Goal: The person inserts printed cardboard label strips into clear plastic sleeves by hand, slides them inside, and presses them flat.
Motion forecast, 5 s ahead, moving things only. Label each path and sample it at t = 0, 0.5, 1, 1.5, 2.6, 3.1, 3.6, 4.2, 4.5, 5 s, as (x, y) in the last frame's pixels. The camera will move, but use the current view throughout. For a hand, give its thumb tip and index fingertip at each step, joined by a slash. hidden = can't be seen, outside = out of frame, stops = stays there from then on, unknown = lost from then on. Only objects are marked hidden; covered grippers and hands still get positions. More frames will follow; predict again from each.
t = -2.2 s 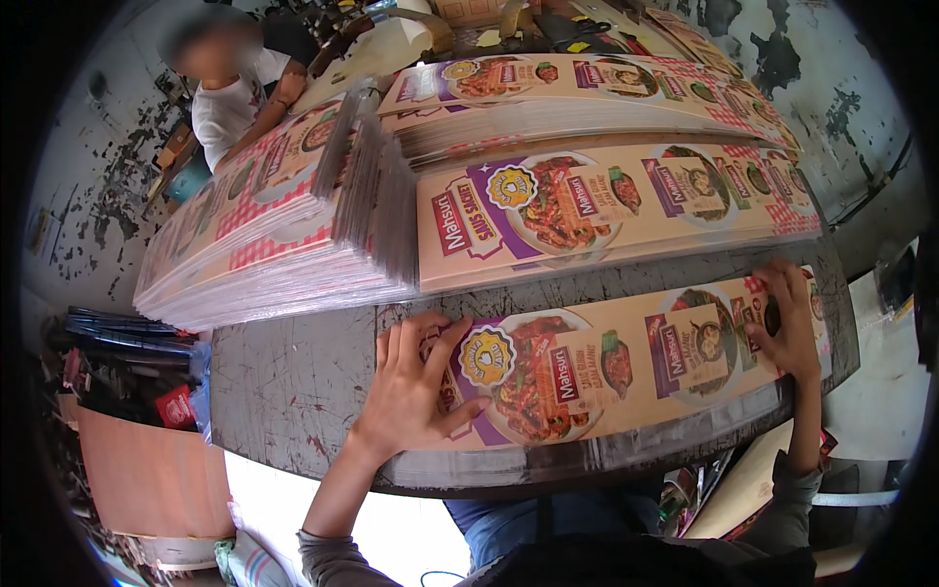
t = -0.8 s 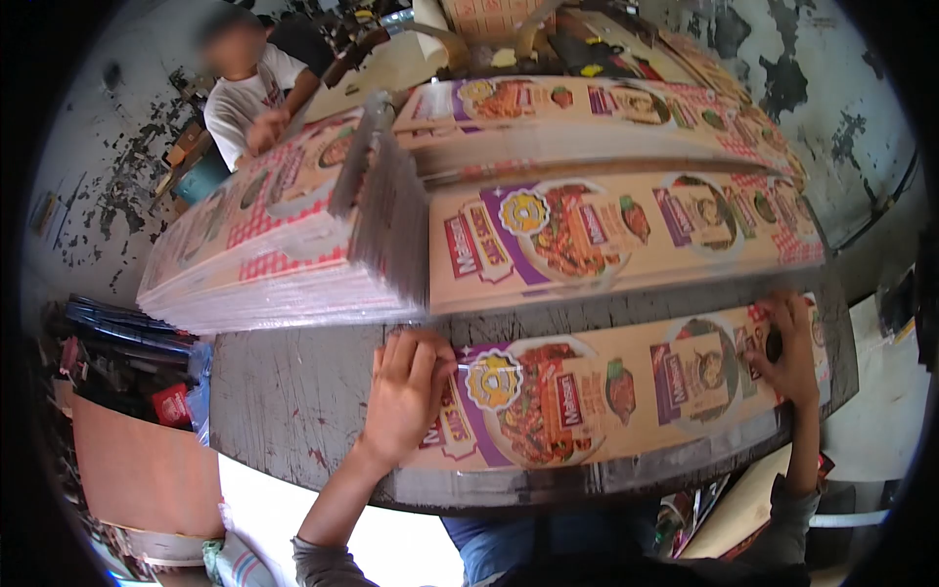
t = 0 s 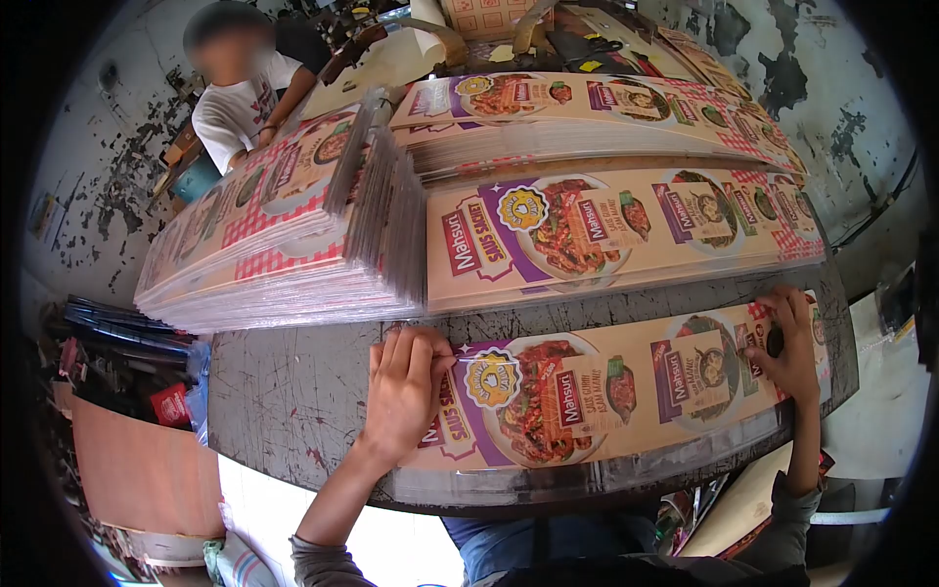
printed cardboard label strip: (628, 389) (629, 394) (630, 397) (630, 396) (628, 410) stops
left hand: (444, 359)/(438, 355) (445, 358)/(439, 354) (445, 362)/(438, 347) (458, 370)/(445, 353) (438, 370)/(423, 362) (435, 362)/(426, 358) (438, 366)/(417, 366) (429, 360)/(426, 360) stops
right hand: (742, 357)/(765, 302) (741, 356)/(765, 306) (744, 349)/(768, 302) (758, 329)/(769, 309) (757, 320)/(768, 312) (759, 319)/(769, 312) (768, 315)/(783, 313) stops

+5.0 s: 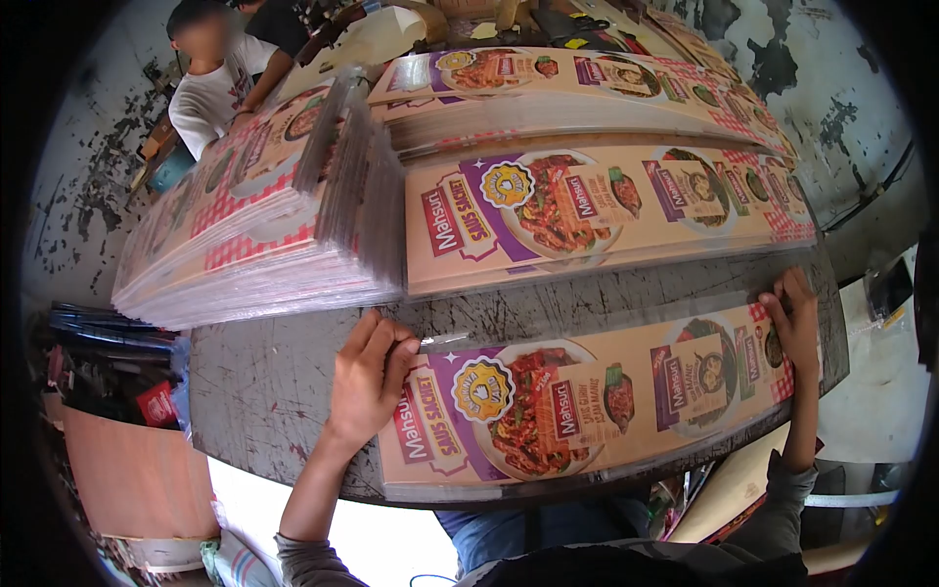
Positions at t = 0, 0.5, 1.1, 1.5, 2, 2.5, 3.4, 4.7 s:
printed cardboard label strip: (625, 399) (626, 398) (624, 399) (624, 397) (624, 398) (623, 398) (622, 394) (641, 374)
clear plastic sleeve: (625, 396) (626, 395) (624, 396) (624, 394) (624, 395) (623, 395) (623, 391) (643, 369)
left hand: (410, 341)/(406, 342) (410, 342)/(405, 344) (409, 342)/(404, 344) (411, 343)/(404, 344) (411, 342)/(404, 343) (384, 347)/(300, 300) (399, 415)/(358, 407) (297, 333)/(342, 289)
right hand: (764, 296)/(782, 298) (763, 295)/(783, 298) (764, 295)/(782, 298) (763, 295)/(782, 298) (762, 295)/(782, 296) (763, 297)/(782, 298) (765, 296)/(785, 299) (819, 282)/(825, 296)

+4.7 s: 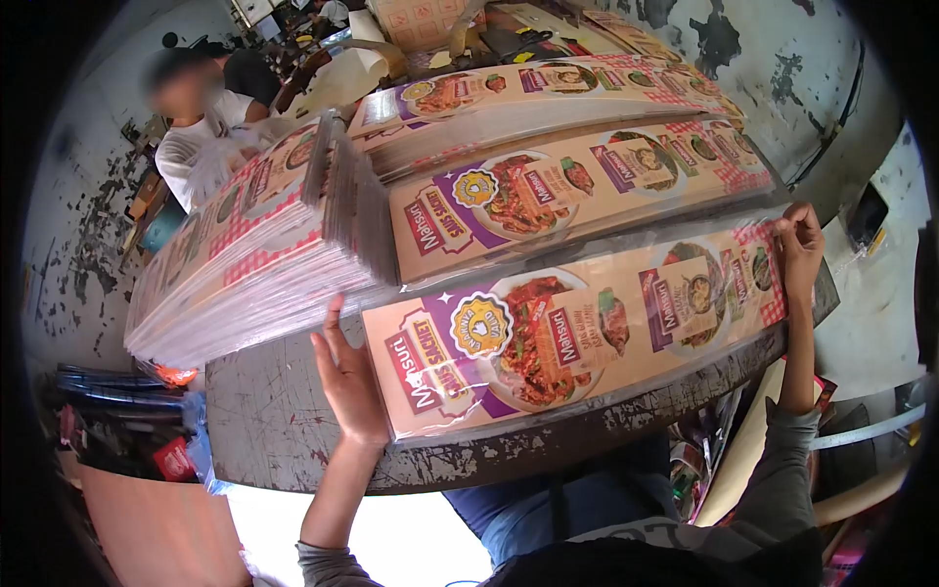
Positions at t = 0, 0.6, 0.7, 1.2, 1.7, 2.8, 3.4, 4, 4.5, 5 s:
printed cardboard label strip: (616, 320) (631, 304) (634, 303) (662, 273) (690, 159) (581, 171) stops
clear plastic sleeve: (616, 316) (631, 299) (634, 299) (662, 268) (690, 156) (580, 169) stops
clear plastic sleeve: hidden hidden hidden (646, 351) (646, 316) (605, 340) (601, 343) stops
left hand: (310, 334)/(346, 295) (330, 331)/(413, 326) (332, 331)/(415, 329) (394, 381)/(444, 327) (502, 428)/(505, 365) (473, 464)/(452, 413) (489, 462)/(450, 394) (485, 460)/(437, 387) (483, 453)/(437, 389) (586, 434)/(554, 362)
right hand: (777, 215)/(787, 227) (777, 197)/(790, 214) (776, 191)/(790, 208) (781, 162)/(798, 182) (811, 160)/(818, 182) (677, 97)/(684, 98) (644, 139)/(643, 122) (646, 99)/(643, 75) (659, 97)/(649, 79) (661, 98)/(661, 90)

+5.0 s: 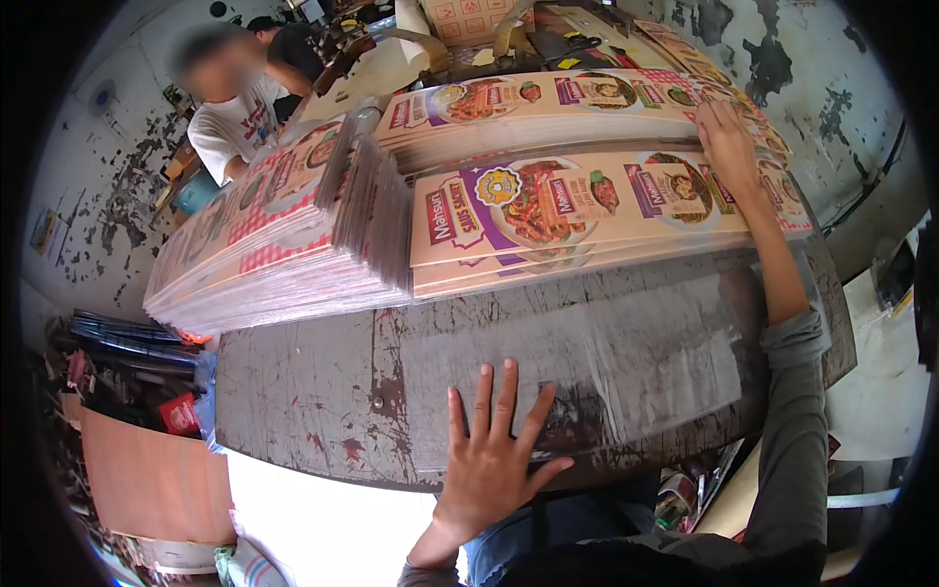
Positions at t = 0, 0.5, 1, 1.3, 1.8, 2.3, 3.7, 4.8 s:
printed cardboard label strip: (566, 91) (563, 92) (564, 94) (564, 94) (566, 96) (563, 88) (525, 40) (443, 273)
clear plastic sleeve: (599, 374) (601, 374) (593, 388) (593, 387) (595, 378) (591, 375) (599, 386) (597, 421)
left hand: (571, 463)/(550, 389) (583, 465)/(567, 392) (569, 498)/(566, 424) (559, 506)/(557, 428) (551, 495)/(552, 415) (556, 399)/(527, 328) (557, 365)/(552, 352) (560, 386)/(554, 374)
right hand: (704, 125)/(704, 116) (688, 132)/(676, 106) (687, 133)/(672, 102) (684, 128)/(673, 103) (670, 134)/(677, 111) (661, 145)/(679, 83) (673, 73)/(712, 91) (607, 266)/(642, 234)

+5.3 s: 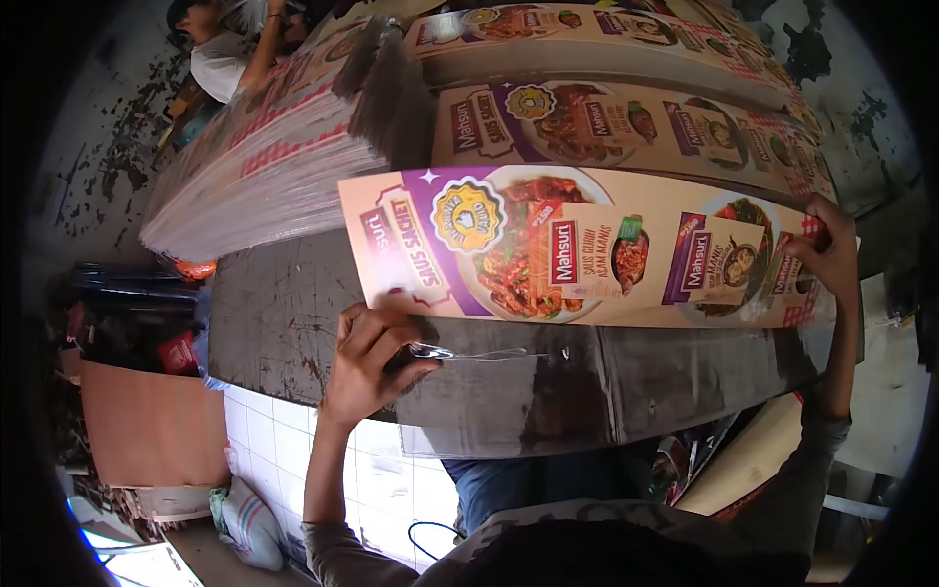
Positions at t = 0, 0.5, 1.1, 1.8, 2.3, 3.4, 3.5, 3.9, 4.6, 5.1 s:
printed cardboard label strip: (638, 251) (669, 264) (679, 266) (685, 266) (691, 269) (703, 266) (704, 268) (720, 273) (707, 255) (688, 262)
left hand: (435, 368)/(413, 344) (402, 332)/(379, 296) (413, 335)/(390, 313) (406, 331)/(399, 316) (401, 325)/(385, 302) (397, 327)/(377, 311) (400, 329)/(383, 308) (408, 330)/(419, 310) (406, 328)/(416, 317) (400, 319)/(411, 312)
right hand: (786, 252)/(808, 223) (795, 262)/(820, 235) (811, 248)/(828, 239) (815, 258)/(830, 236) (823, 261)/(838, 251) (824, 259)/(840, 248) (827, 257)/(838, 240) (838, 263)/(849, 251) (821, 240)/(829, 236) (823, 238)/(828, 222)

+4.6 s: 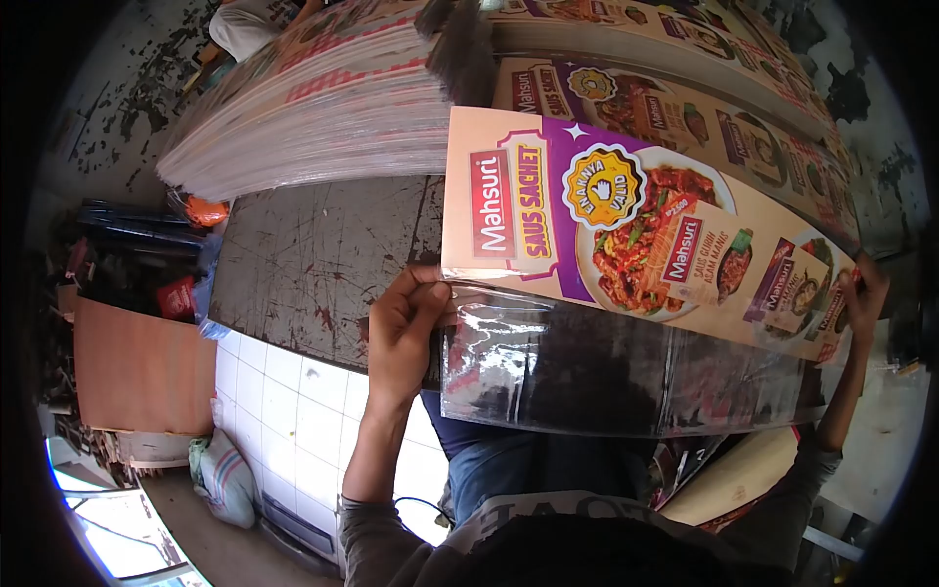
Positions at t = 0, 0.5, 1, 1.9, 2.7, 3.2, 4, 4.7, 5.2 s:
printed cardboard label strip: (734, 266) (729, 262) (724, 272) (710, 279) (705, 287) (701, 292) (695, 303) (688, 321) (654, 300)
clear plastic sleeve: (663, 373) (661, 372) (659, 381) (658, 379) (658, 385) (655, 385) (651, 380) (660, 387) (639, 359)
left hand: (443, 285)/(453, 276) (437, 275)/(448, 271) (430, 283)/(436, 283) (431, 288)/(431, 290) (433, 289)/(433, 294) (433, 286)/(435, 283) (447, 299)/(420, 267) (443, 296)/(412, 263) (399, 265)/(382, 244)
right hand: (842, 270)/(849, 269) (844, 268)/(850, 255) (668, 206)/(695, 172) (645, 236)/(701, 203) (644, 252)/(691, 217) (643, 256)/(679, 221) (631, 274)/(679, 241) (639, 338)/(671, 264) (742, 334)/(769, 250)

